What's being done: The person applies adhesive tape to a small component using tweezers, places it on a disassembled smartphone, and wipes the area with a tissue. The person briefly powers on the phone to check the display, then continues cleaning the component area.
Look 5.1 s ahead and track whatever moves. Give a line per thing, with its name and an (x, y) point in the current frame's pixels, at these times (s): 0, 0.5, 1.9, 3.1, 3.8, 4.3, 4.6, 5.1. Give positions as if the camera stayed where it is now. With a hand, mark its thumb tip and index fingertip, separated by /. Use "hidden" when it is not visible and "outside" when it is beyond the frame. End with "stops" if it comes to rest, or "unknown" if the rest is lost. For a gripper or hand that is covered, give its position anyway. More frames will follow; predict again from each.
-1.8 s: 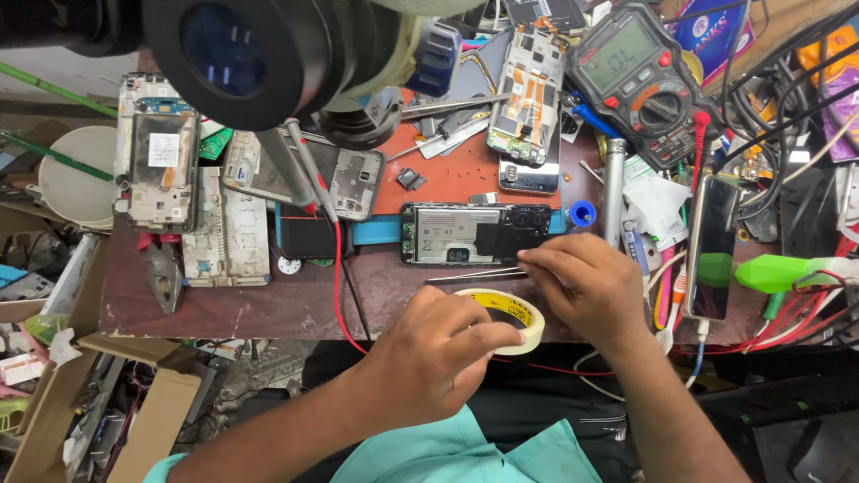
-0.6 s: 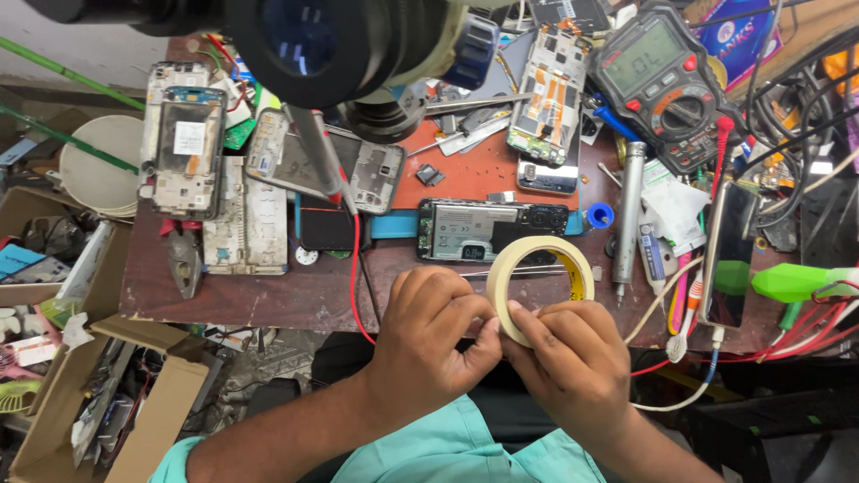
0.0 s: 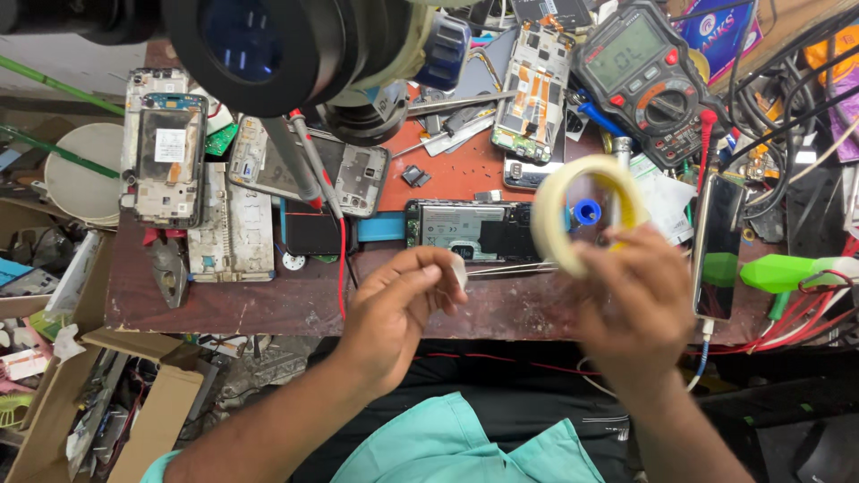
roll of masking tape: (588, 215) (627, 169) (614, 172) stops
metal tweezers: (510, 270) (510, 270) (510, 270) (510, 270) (510, 270) (510, 270) (486, 272) (596, 274)
small piece of masking tape: (458, 272) (487, 279) (493, 319) (490, 323) (467, 272) (462, 268) (449, 253) (466, 275)
left hand: (427, 270)/(455, 267) (450, 285)/(481, 280) (479, 325)/(477, 310) (481, 334)/(477, 327) (447, 281)/(467, 279) (445, 276)/(464, 274) (430, 263)/(451, 258) (416, 262)/(422, 260)
right hand: (579, 273)/(585, 250) (620, 214)/(620, 186) (506, 326)/(508, 322) (492, 324)/(505, 320) (506, 321)/(510, 323) (509, 310)/(535, 300) (504, 287)/(497, 269) (606, 262)/(602, 227)

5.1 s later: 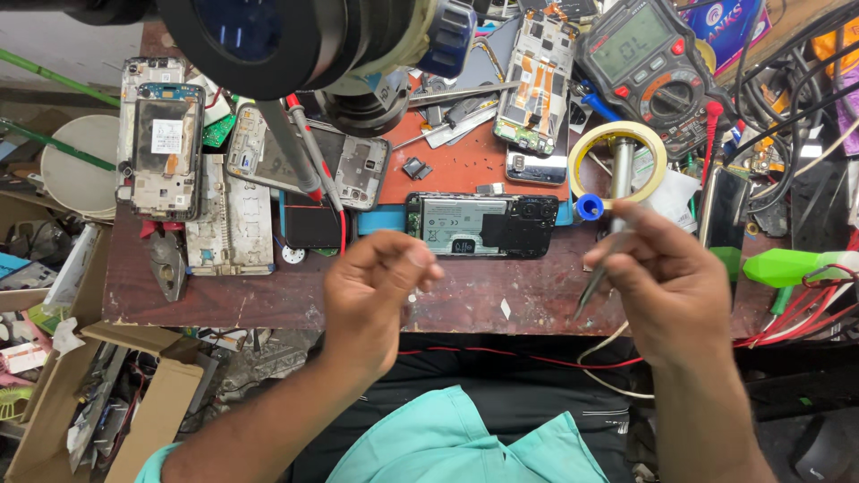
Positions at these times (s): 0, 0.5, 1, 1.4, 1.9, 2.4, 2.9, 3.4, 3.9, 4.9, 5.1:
metal tweezers: (600, 268) (601, 268) (601, 268) (598, 268) (583, 266) (604, 258) (591, 260) (611, 255) (640, 223) (577, 176) (575, 173)
black smartphone without back cover: (482, 225) (482, 225) (482, 225) (482, 225) (482, 225) (482, 225) (482, 225) (482, 225) (485, 224) (497, 264) (501, 264)
small piece of masking tape: (467, 268) (486, 292) (492, 300) (491, 301) (499, 304) (494, 293) (495, 297) (514, 299) (533, 260) (523, 270) (522, 274)
left hand: (417, 255)/(423, 254) (472, 301)/(487, 293) (474, 306)/(490, 303) (475, 306)/(490, 303) (484, 312)/(492, 302) (477, 302)/(485, 293) (479, 309)/(486, 296) (458, 258)/(460, 244) (479, 245)/(459, 192) (494, 275)/(481, 251) (496, 276)/(485, 255)
right hand: (608, 256)/(605, 221) (600, 278)/(605, 249) (598, 278)/(604, 254) (595, 276)/(601, 251) (600, 265)/(596, 247) (604, 263)/(608, 236) (587, 262)/(590, 238) (608, 259)/(611, 234) (621, 228)/(632, 199) (560, 198)/(563, 151) (560, 200)/(564, 152)

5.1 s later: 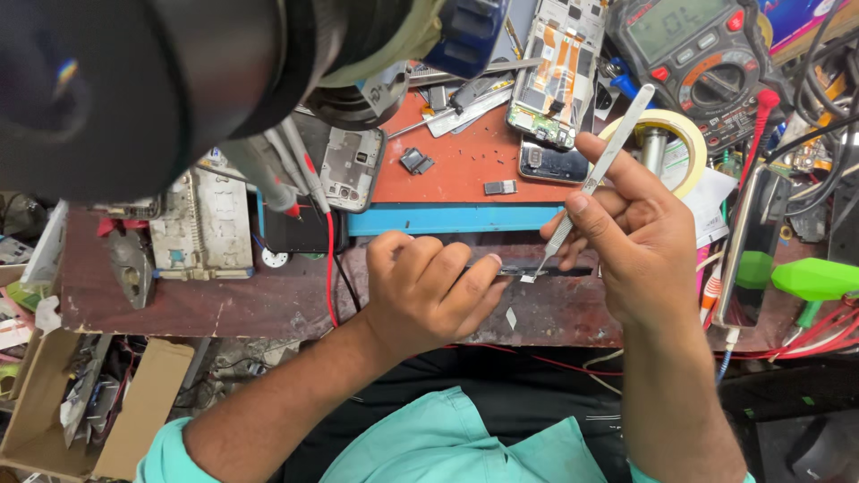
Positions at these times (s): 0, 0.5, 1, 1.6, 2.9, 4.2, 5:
metal tweezers: (597, 174) (590, 180) (592, 179) (592, 181) (585, 173) (632, 317) (617, 320)
small piece of masking tape: (528, 278) (524, 274) (529, 268) (533, 272) (518, 279) (505, 278) (513, 280)
left hand: (499, 280)/(489, 259) (496, 283)/(501, 279) (491, 287)/(500, 278) (492, 289)/(501, 279) (512, 291)/(484, 289) (488, 290)/(492, 278) (498, 279)/(499, 279)
right hand: (574, 198)/(580, 141) (576, 193)/(579, 144) (583, 185)/(582, 141) (582, 186)/(580, 144) (563, 200)/(572, 145) (609, 309)/(633, 305) (577, 303)/(608, 307)

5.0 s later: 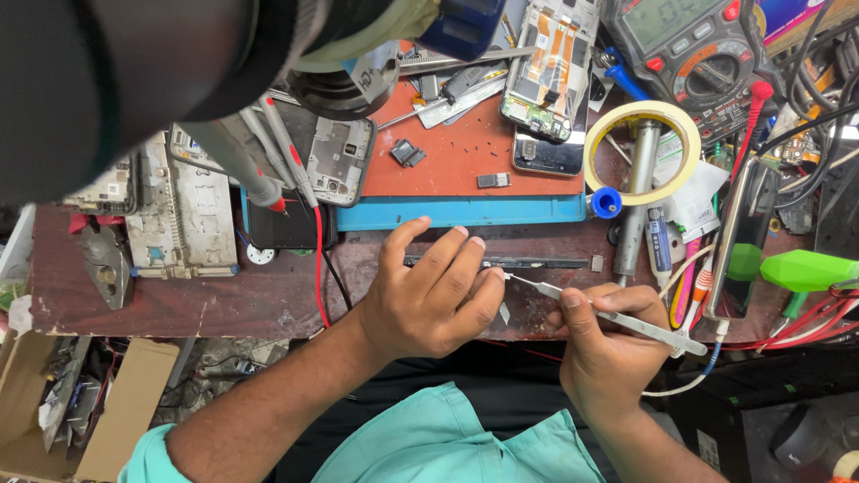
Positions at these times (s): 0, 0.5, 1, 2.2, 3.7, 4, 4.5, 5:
metal tweezers: (609, 314) (619, 307) (630, 297) (632, 296) (618, 305) (618, 306) (618, 306) (609, 337)
right hand: (570, 298)/(600, 301) (584, 291)/(624, 296) (592, 283)/(645, 276) (598, 282)/(651, 272) (572, 287)/(628, 286) (570, 288)/(628, 282) (574, 286)/(627, 286) (558, 311)/(625, 314)

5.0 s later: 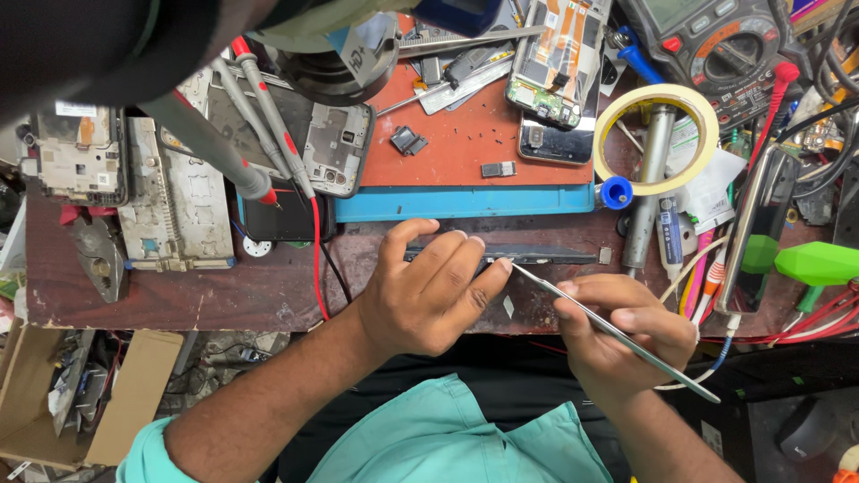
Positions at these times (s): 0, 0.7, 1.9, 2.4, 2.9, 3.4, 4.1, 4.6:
metal tweezers: (615, 331) (590, 337) (620, 337) (676, 304) (703, 311) (700, 306) (546, 234) (510, 224)
black smartphone without back cover: (502, 254) (502, 252) (498, 252) (498, 254) (495, 270) (495, 284) (480, 215) (551, 278)
left hand: (488, 280)/(502, 260) (483, 283)/(502, 257) (489, 275)/(502, 261) (486, 269)/(500, 260) (467, 332)/(483, 343) (438, 321)/(469, 376) (449, 220)/(415, 200) (519, 302)/(515, 248)
right hand: (562, 304)/(632, 308) (543, 302)/(589, 326) (568, 302)/(612, 322) (640, 288)/(671, 280) (723, 325)/(704, 272) (632, 261)/(612, 266) (544, 256)/(564, 223) (575, 303)/(523, 245)

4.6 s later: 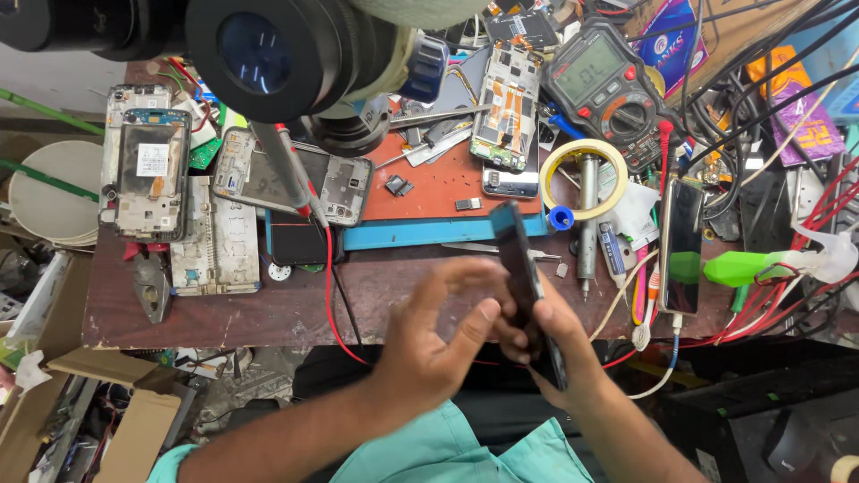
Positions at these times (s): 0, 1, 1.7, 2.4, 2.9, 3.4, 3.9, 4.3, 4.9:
black smartphone without back cover: (528, 295) (501, 364) (510, 315) (514, 323) (543, 295) (532, 292) (533, 288) (525, 285) (523, 283)
left hand: (498, 303)/(491, 260) (490, 336)/(476, 306) (469, 262)/(474, 224) (458, 275)/(483, 232) (544, 410)/(496, 261) (523, 395)/(513, 261) (521, 400)/(513, 265) (520, 387)/(470, 242) (519, 379)/(472, 249)
right hand: (547, 309)/(503, 273) (531, 370)/(457, 353) (563, 301)/(463, 309) (578, 316)/(470, 308) (570, 319)/(502, 289) (559, 321)/(520, 264) (571, 328)/(567, 299) (556, 326)/(551, 313) (551, 322)/(547, 308)

